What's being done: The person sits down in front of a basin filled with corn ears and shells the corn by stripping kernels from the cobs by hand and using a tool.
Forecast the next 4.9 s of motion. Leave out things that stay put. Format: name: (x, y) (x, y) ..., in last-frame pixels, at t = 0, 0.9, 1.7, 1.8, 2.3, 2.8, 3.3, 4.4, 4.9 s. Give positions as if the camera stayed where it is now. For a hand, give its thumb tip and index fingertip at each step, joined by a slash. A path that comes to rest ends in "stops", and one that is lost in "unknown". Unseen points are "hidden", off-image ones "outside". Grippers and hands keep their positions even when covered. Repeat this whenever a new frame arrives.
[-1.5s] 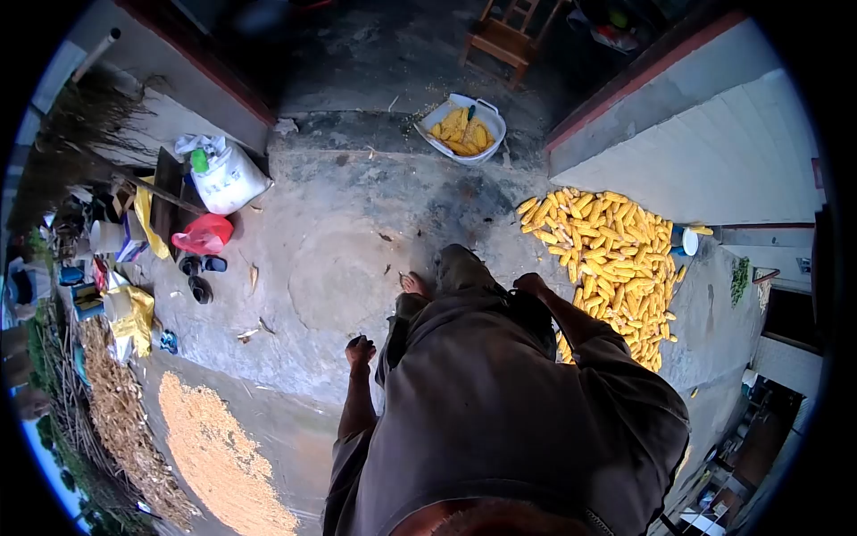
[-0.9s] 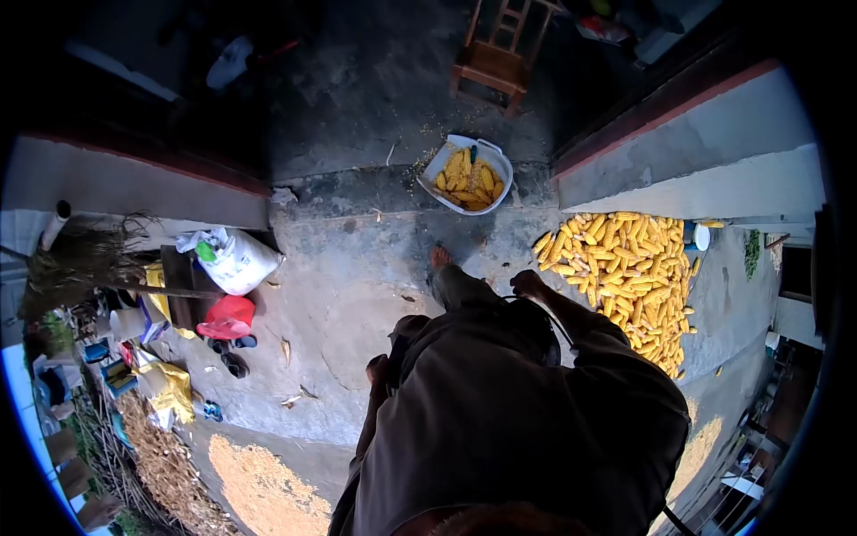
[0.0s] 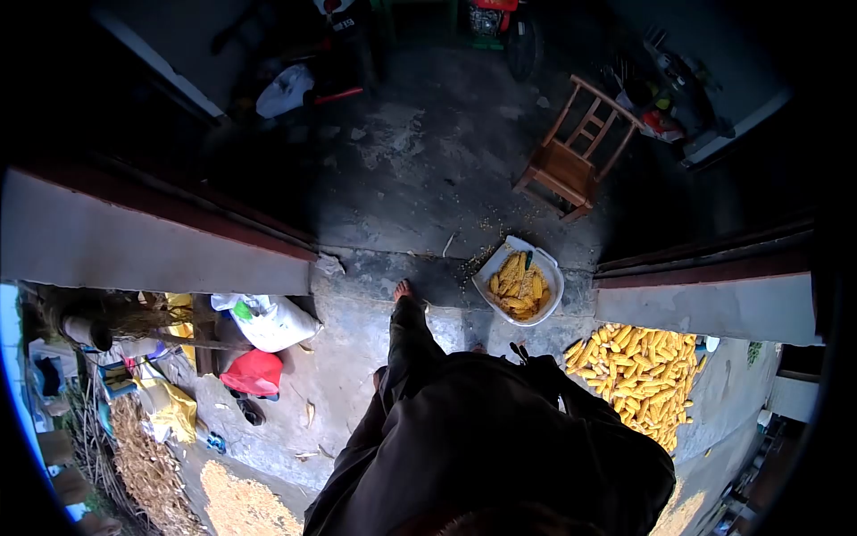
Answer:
left hand: (395, 366)/(396, 370) (349, 264)/(346, 263) (419, 158)/(416, 162) (423, 152)/(421, 156) (432, 98)/(428, 103) (482, 154)/(484, 161) (504, 167)/(501, 172) (553, 157)/(554, 158) (569, 161)/(568, 163)
right hand: (520, 354)/(522, 359) (480, 296)/(482, 295) (491, 256)/(485, 267) (474, 259)/(470, 273) (451, 217)/(444, 222) (449, 237)/(440, 237) (490, 208)/(476, 214) (516, 169)/(501, 165) (513, 194)/(504, 192)

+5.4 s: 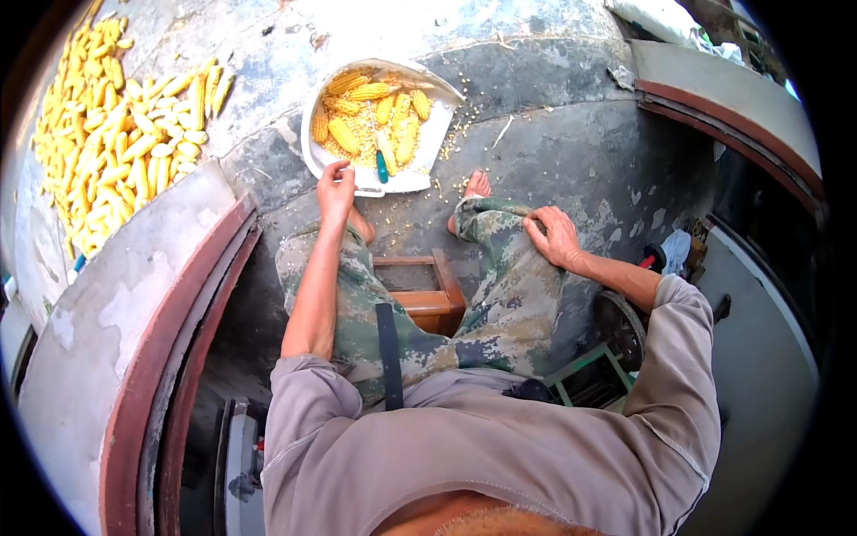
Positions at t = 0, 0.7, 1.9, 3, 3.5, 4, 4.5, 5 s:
partly shelled corn cob: hidden (410, 87) (410, 87) (405, 86) (411, 91) (399, 158) (397, 158) (360, 156)
left hand: (353, 169)/(351, 165) (323, 140)/(323, 130) (294, 173)/(291, 159) (304, 154)/(302, 141) (307, 147)/(305, 135) (387, 174)/(378, 139) (381, 168)/(379, 159) (358, 156)/(365, 156)
right hand: (528, 224)/(533, 219) (512, 219)/(522, 211) (403, 169)/(406, 165) (413, 94)/(422, 85) (411, 100)/(424, 91) (408, 169)/(406, 147) (404, 159)/(395, 145) (557, 89)/(528, 67)

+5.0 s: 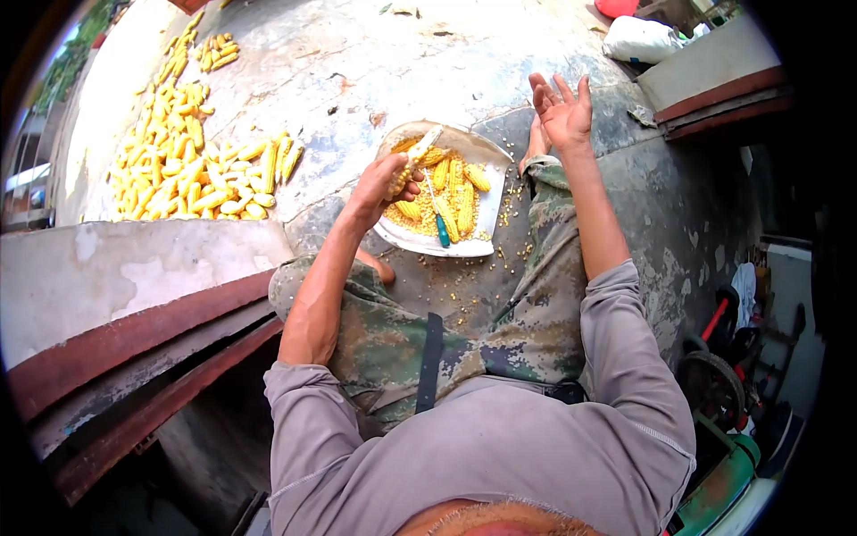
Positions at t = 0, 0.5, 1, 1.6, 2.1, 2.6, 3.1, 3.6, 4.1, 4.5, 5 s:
left hand: (408, 159)/(416, 167) (429, 161)/(430, 155) (436, 159)/(434, 166) (433, 158)/(434, 172) (435, 161)/(430, 174) (434, 160)/(430, 161) (424, 157)/(418, 163) (426, 165)/(410, 169) (420, 160)/(418, 155) (430, 164)/(422, 161) (434, 170)/(420, 164)
right hand: (567, 78)/(542, 79) (428, 146)/(421, 153) (440, 131)/(429, 145) (436, 139)/(427, 153) (433, 143)/(424, 154) (438, 148)/(424, 146) (425, 151)/(414, 161) (420, 158)/(418, 174) (434, 146)/(423, 147) (440, 130)/(430, 136) (435, 138)/(430, 153)

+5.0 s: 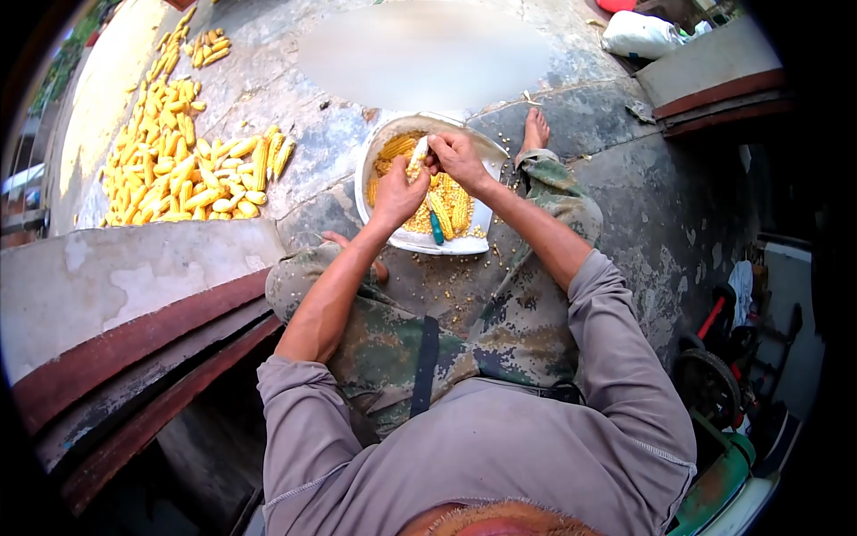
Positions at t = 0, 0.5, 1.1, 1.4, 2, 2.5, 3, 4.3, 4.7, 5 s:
partly shelled corn cob: (416, 161) (406, 156) (411, 160) (407, 157) (405, 161) (399, 168) (413, 171) stops
left hand: (427, 169)/(413, 162) (422, 159)/(411, 163) (420, 158)/(421, 169) (416, 155)/(420, 169) (418, 162)/(418, 172) (385, 142)/(404, 156) (399, 141)/(421, 149) stops
right hand: (429, 136)/(423, 151) (416, 145)/(412, 151) (421, 156)/(416, 161) (421, 146)/(414, 155) (421, 149)/(409, 158) (426, 137)/(418, 147) (413, 152)/(401, 159) (414, 153)/(413, 172) stops

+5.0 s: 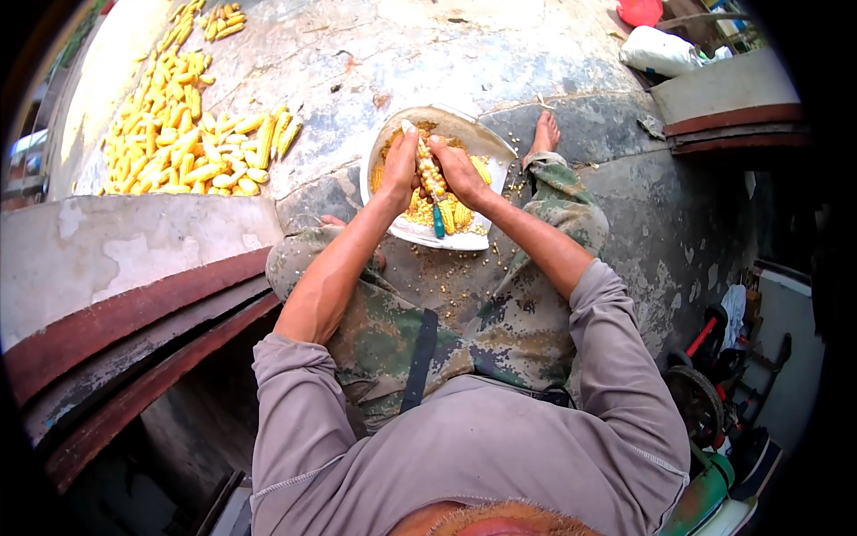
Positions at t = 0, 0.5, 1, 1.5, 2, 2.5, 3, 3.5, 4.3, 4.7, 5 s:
partly shelled corn cob: (426, 163) (425, 162) (426, 164) (417, 163) (398, 162) (406, 162) (399, 158) (405, 158) (405, 154) (409, 154) (413, 151)
left hand: (409, 127)/(423, 139) (412, 128)/(423, 141) (416, 131)/(425, 145) (394, 131)/(414, 141) (377, 123)/(396, 131) (383, 114)/(403, 127) (383, 117)/(407, 128) (386, 116)/(416, 125) (377, 121)/(389, 130) (384, 116)/(396, 129) (395, 116)/(408, 127)
right hand: (433, 139)/(418, 163) (432, 141)/(418, 166) (432, 141)/(417, 167) (433, 139)/(417, 148) (433, 137)/(423, 158) (424, 143)/(416, 166) (469, 107)/(468, 128) (438, 135)/(433, 160) (440, 137)/(430, 156) (429, 147)/(419, 172) (432, 138)/(419, 171)

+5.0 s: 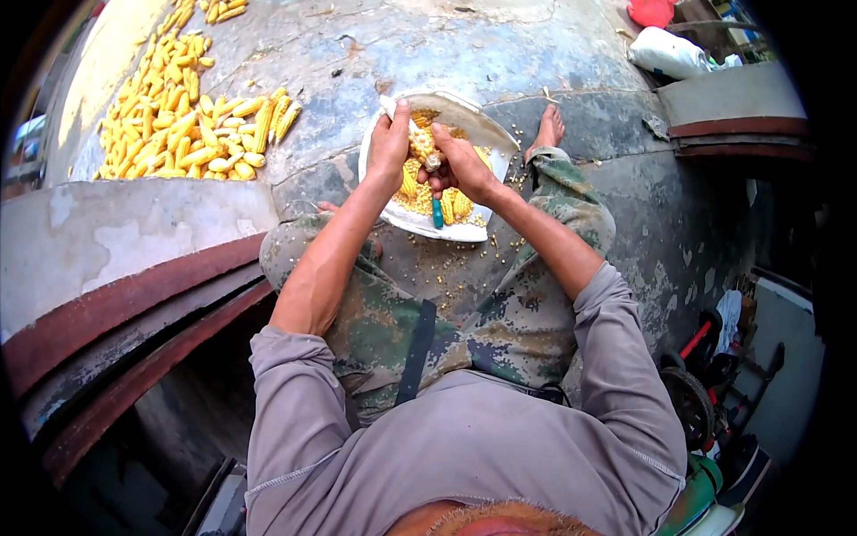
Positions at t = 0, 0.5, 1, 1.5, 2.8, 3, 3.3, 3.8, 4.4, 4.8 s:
right hand: (437, 126)/(422, 160) (428, 129)/(419, 164) (435, 123)/(420, 158) (434, 125)/(425, 160) (434, 126)/(414, 164) (422, 132)/(414, 165) (424, 134)/(422, 164) (417, 137)/(414, 168) (423, 135)/(418, 163) (418, 151)/(418, 156)

